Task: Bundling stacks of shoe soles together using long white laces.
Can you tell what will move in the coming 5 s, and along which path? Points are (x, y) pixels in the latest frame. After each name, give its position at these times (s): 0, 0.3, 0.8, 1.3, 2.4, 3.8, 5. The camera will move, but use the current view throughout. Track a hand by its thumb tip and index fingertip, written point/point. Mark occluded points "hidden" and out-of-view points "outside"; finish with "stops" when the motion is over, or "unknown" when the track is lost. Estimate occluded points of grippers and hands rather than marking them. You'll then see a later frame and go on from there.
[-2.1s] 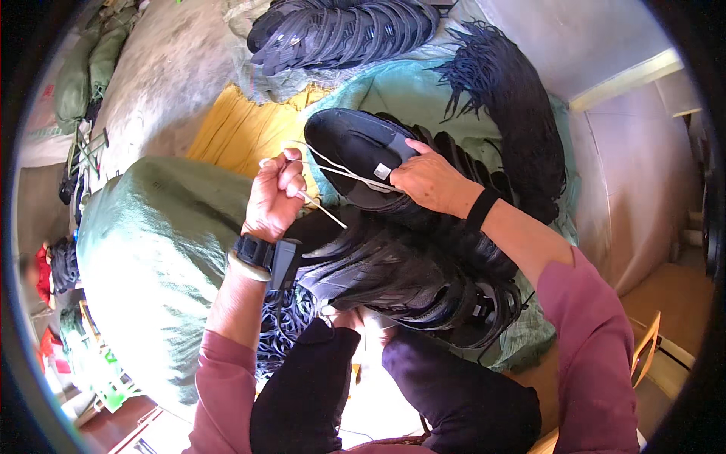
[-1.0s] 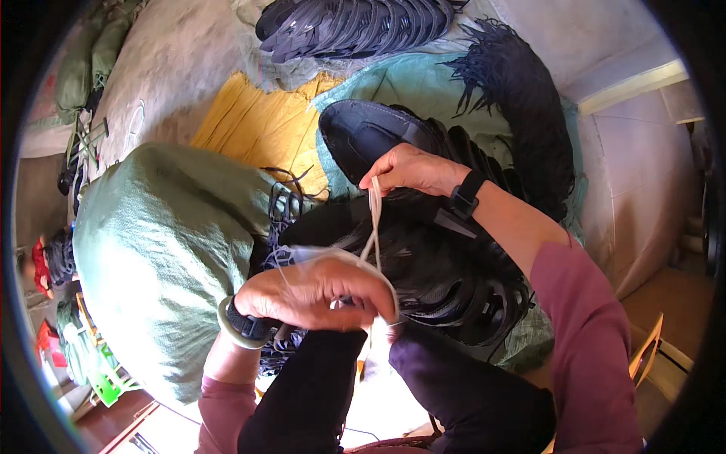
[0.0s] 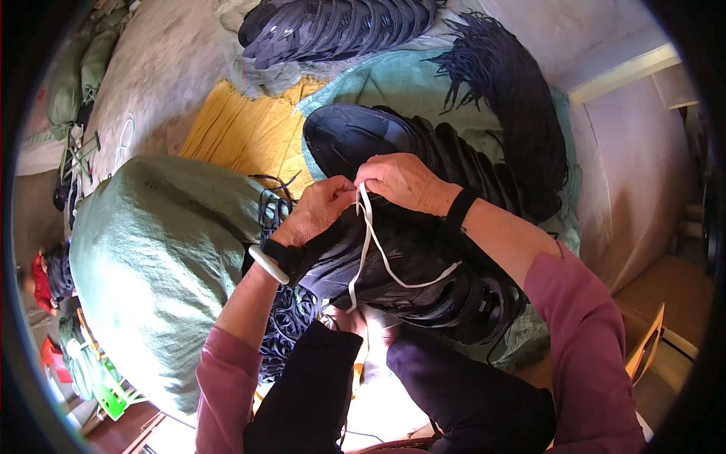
long white lace: (369, 221) (389, 200) (399, 207) (391, 214) (405, 196) (399, 202) (401, 202)
left hand: (357, 197)/(355, 198) (314, 232)/(309, 234) (342, 225)/(338, 232) (346, 205)/(340, 221) (434, 104)/(446, 118) (395, 191)/(396, 191) (401, 205)/(390, 213)
right hand: (367, 187)/(368, 187) (415, 166)/(412, 164) (396, 164)/(393, 173) (388, 168)/(387, 178) (395, 194)/(394, 195) (401, 186)/(397, 200) (395, 186)/(392, 194)

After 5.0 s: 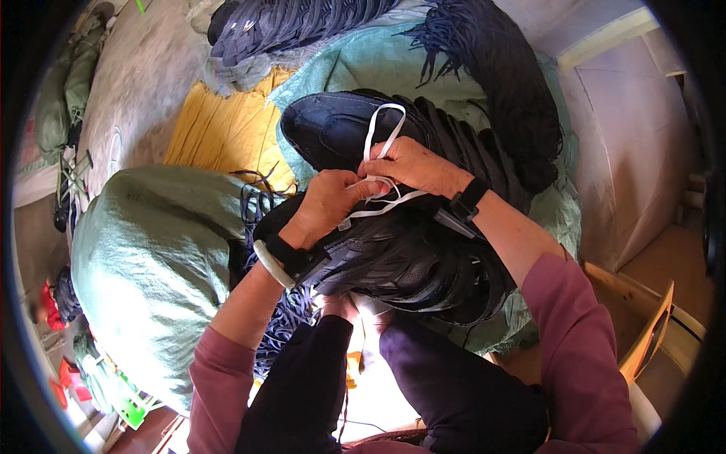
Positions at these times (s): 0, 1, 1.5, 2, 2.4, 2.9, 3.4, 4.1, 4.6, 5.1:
long white lace: (377, 184) (368, 182) (370, 188) (368, 191) (362, 184) (361, 191) (366, 196) (367, 193) (367, 200) (371, 198)
bundle of stacked black shoe soles: (406, 211) (406, 211) (406, 211) (406, 211) (406, 211) (406, 211) (406, 211) (406, 211) (406, 211) (421, 215)
left hand: (376, 187)/(368, 197) (363, 183)/(359, 196) (362, 186)/(355, 181) (361, 184)/(364, 193) (359, 182)/(361, 194) (345, 187)/(350, 192) (324, 213)/(321, 217) (350, 180)/(346, 208) (369, 212)/(353, 217) (373, 208)/(356, 208)
right hand: (367, 168)/(367, 177) (377, 184)/(367, 176) (376, 183)/(372, 182) (379, 183)/(376, 178) (368, 192)/(371, 186) (376, 189)/(378, 185) (377, 185)/(379, 183) (368, 181)/(373, 186) (370, 186)/(374, 184) (518, 215)/(529, 217)

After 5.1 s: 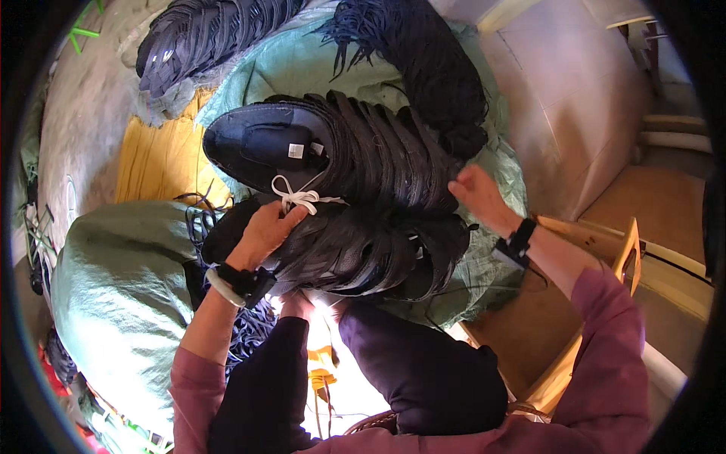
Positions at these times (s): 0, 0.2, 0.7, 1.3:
long white lace: (299, 199) (293, 200) (303, 199) (184, 156)
bundle of stacked black shoe soles: (349, 204) (342, 201) (347, 203) (267, 115)
left hand: (301, 208)/(289, 211) (302, 209)/(296, 211) (300, 207)/(297, 207) (183, 171)/(193, 164)
right hand: (447, 185)/(460, 185) (437, 225)/(450, 217) (426, 224)/(434, 205) (413, 71)/(423, 50)

